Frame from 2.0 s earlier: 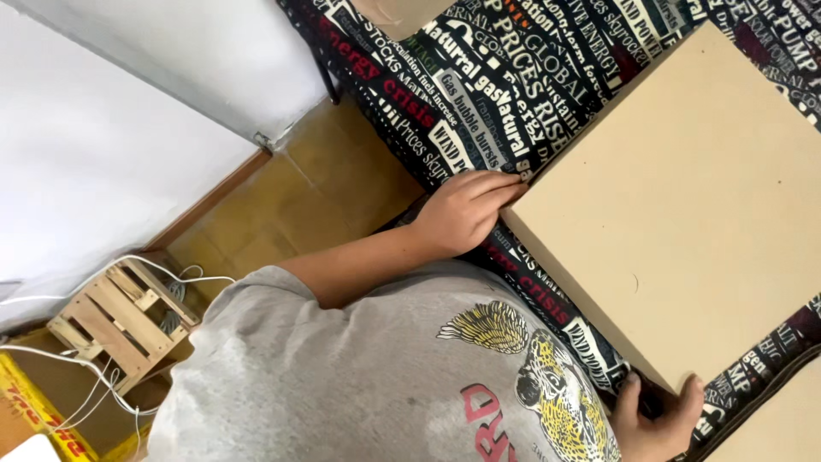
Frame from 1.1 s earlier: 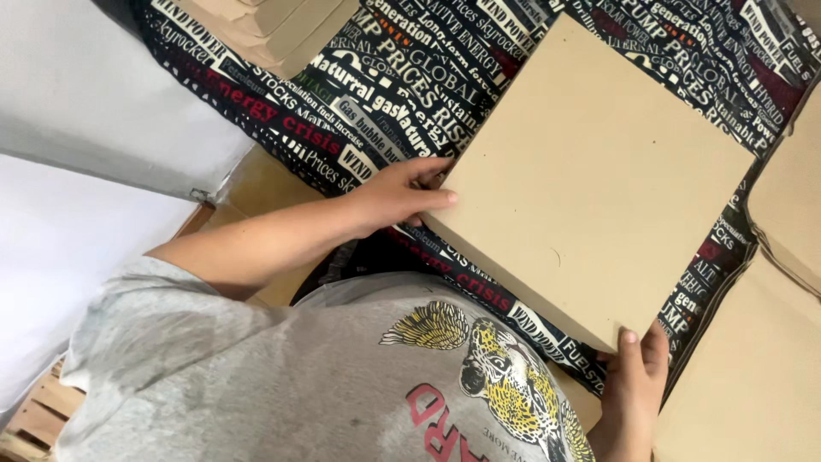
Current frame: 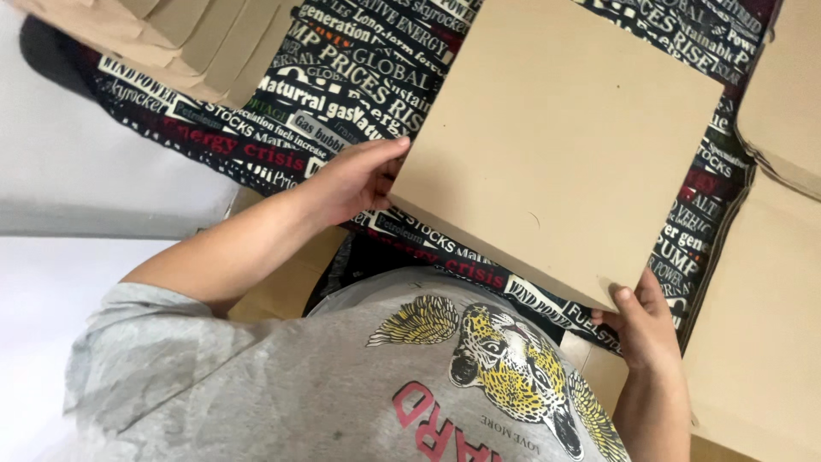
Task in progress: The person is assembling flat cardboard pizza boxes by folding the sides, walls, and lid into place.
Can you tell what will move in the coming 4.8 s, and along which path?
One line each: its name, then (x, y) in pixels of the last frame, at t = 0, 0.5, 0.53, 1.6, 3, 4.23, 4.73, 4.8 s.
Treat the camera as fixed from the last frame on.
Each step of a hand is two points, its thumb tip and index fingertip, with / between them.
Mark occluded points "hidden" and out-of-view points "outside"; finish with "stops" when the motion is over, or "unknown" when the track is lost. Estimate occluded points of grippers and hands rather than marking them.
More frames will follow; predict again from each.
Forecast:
closed cardboard pizza box: (558, 148) (568, 128) (572, 123) (524, 128) (534, 122) (550, 123) (589, 111) (577, 116)
left hand: (408, 141)/(416, 158) (418, 150)/(408, 144) (419, 152)/(409, 138) (583, 43)/(598, 1) (708, 51)/(686, 43) (445, 7)/(446, 29) (502, 122)/(482, 44) (477, 124)/(470, 47)
right hand: (619, 288)/(615, 262) (618, 275)/(626, 244) (616, 274)/(627, 244) (664, 115)/(659, 120) (673, 103)/(649, 97) (685, 104)/(676, 97) (765, 113)/(756, 87) (762, 109)/(764, 82)

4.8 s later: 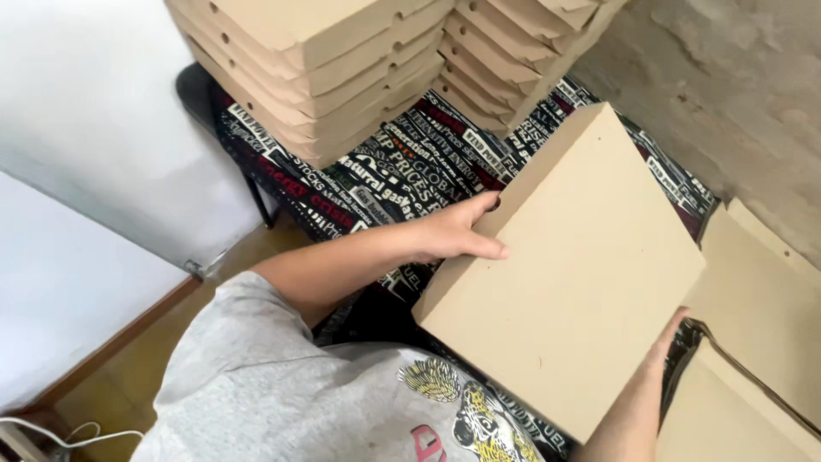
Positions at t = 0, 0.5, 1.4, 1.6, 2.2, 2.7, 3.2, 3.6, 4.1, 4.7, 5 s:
closed cardboard pizza box: (567, 276) (547, 285) (607, 224) outside outside outside (452, 14) hidden hidden hidden hidden
cardboard box blank with holes: (763, 302) (763, 302) (763, 302) (763, 302) (763, 302) (763, 302) (763, 302) (763, 302) (763, 302) outside outside
left hand: (500, 253)/(505, 203) (492, 211)/(486, 203) (590, 108)/(603, 91) outside outside outside (429, 249)/(425, 226) (426, 258)/(425, 246) stops
right hand: (704, 314)/(704, 295) (671, 299)/(647, 285) (716, 327)/(703, 283) (716, 309)/(682, 277) (675, 287)/(636, 275) (654, 284)/(626, 276) (686, 275)/(705, 275) (701, 304)/(721, 313) (693, 302)/(702, 306) (694, 297)/(706, 303) (695, 301)/(701, 315)

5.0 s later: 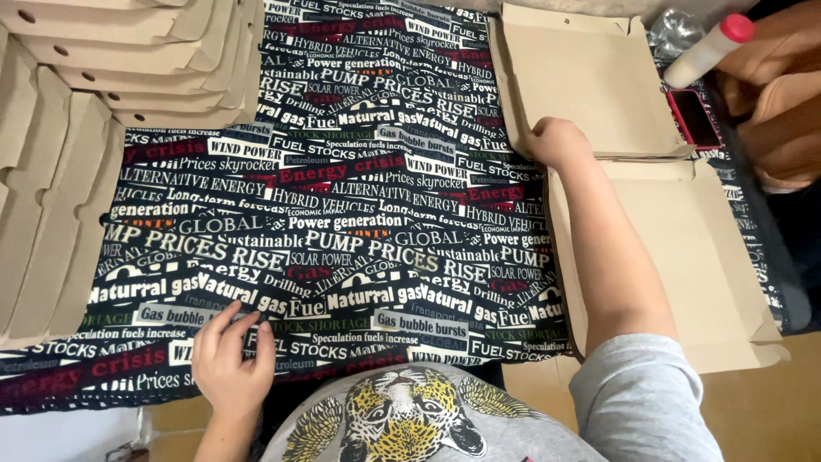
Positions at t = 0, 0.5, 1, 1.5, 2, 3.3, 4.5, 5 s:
cardboard box blank with holes: (590, 85) (591, 82) (596, 87) (596, 90) (597, 88) (449, 170) (413, 213) (411, 214)
left hand: (261, 322)/(256, 315) (263, 325)/(261, 320) (266, 330)/(265, 323) (266, 327)/(267, 323) (438, 258)/(441, 247) (347, 230)/(329, 186) (344, 352)/(344, 349) (335, 349)/(343, 336)
right hand: (519, 140)/(533, 144) (549, 120)/(551, 125) (547, 131)/(548, 135) (556, 129)/(555, 132) (532, 153)/(534, 148) (380, 278)/(384, 276) (368, 346)/(368, 341) (368, 358)/(364, 349)

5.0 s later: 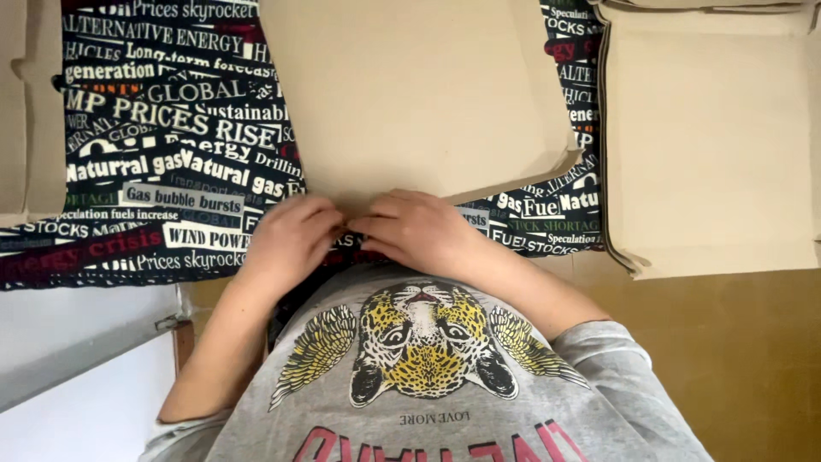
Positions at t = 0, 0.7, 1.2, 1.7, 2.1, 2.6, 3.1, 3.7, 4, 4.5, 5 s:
cardboard box blank with holes: (417, 71) (396, 80) (418, 90) (413, 92) (416, 92) (415, 100) (420, 100) (402, 100) (397, 98) (396, 90) (407, 89)
left hand: (333, 231)/(341, 218) (302, 138)/(267, 88) (359, 245)/(346, 245) (364, 236)/(356, 236) (365, 233)/(360, 233) (300, 166)/(304, 161) (400, 215)/(386, 198) (391, 241)/(382, 231) (372, 234)/(361, 230) (359, 237)/(353, 228) (361, 211)/(361, 212)
right hand: (365, 238)/(361, 229) (438, 213)/(431, 199) (396, 226)/(403, 218) (387, 233)/(388, 228) (388, 230)/(388, 226) (433, 218)/(431, 199) (479, 232)/(459, 181) (394, 241)/(388, 212) (399, 215)/(396, 199) (371, 210)/(373, 206) (403, 207)/(399, 191)

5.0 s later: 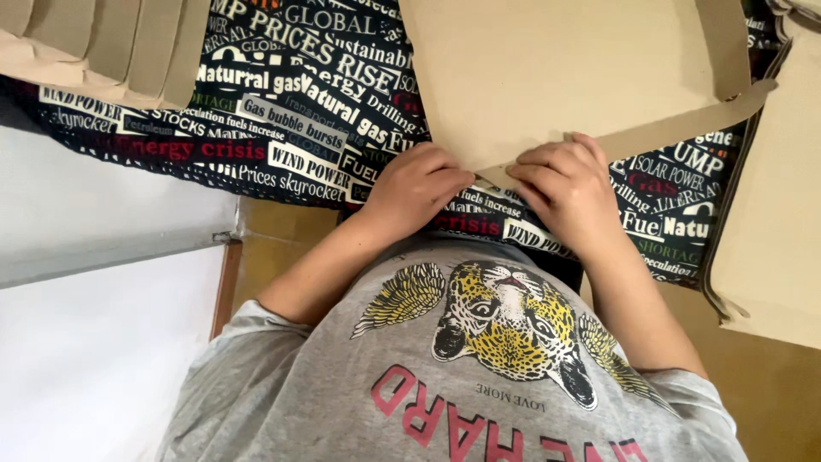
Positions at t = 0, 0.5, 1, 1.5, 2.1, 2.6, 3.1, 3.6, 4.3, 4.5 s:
cardboard box blank with holes: (571, 62) (591, 78) (533, 55) (543, 56) (559, 47) outside outside outside stops
cardboard box blank with corner tabs: (777, 193) (777, 193) (777, 193) (777, 193) (777, 193) (777, 193) (777, 193) (801, 207) outside (795, 204)
left hand: (471, 181)/(470, 181) (449, 157)/(452, 155) (398, 90)/(371, 40) (462, 220)/(454, 177) (459, 187)/(461, 159) (460, 43)/(458, 37) outside outside outside (541, 29)/(550, 10)
right hand: (510, 187)/(512, 170) (490, 211)/(488, 200) (569, 193)/(576, 152) (482, 185)/(489, 171) (472, 183)/(476, 174) (557, 202)/(570, 181) (760, 261)/(780, 256) (747, 248)/(737, 269) outside (749, 273)/(759, 303)

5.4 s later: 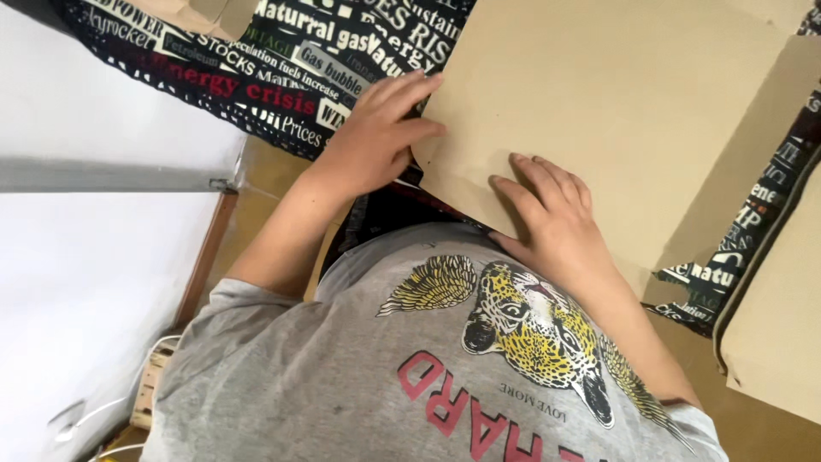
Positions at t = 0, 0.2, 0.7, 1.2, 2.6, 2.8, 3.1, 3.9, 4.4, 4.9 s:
cardboard box blank with corner tabs: (603, 128) (591, 144) (579, 141) (563, 128) (550, 138) (565, 147) (566, 145) (539, 142) (534, 119) (524, 110)
left hand: (405, 140)/(439, 134) (419, 181)/(433, 174) (433, 173)/(435, 170) (454, 189)/(468, 155) outside outside outside outside outside outside
right hand: (492, 241)/(496, 182) (495, 227)/(490, 207) (498, 209)/(496, 205) (497, 201)/(502, 202) (600, 17)/outside (509, 3)/outside (440, 61)/(455, 42) (455, 101)/(466, 20) (627, 290)/(750, 215) (607, 269)/(700, 223)

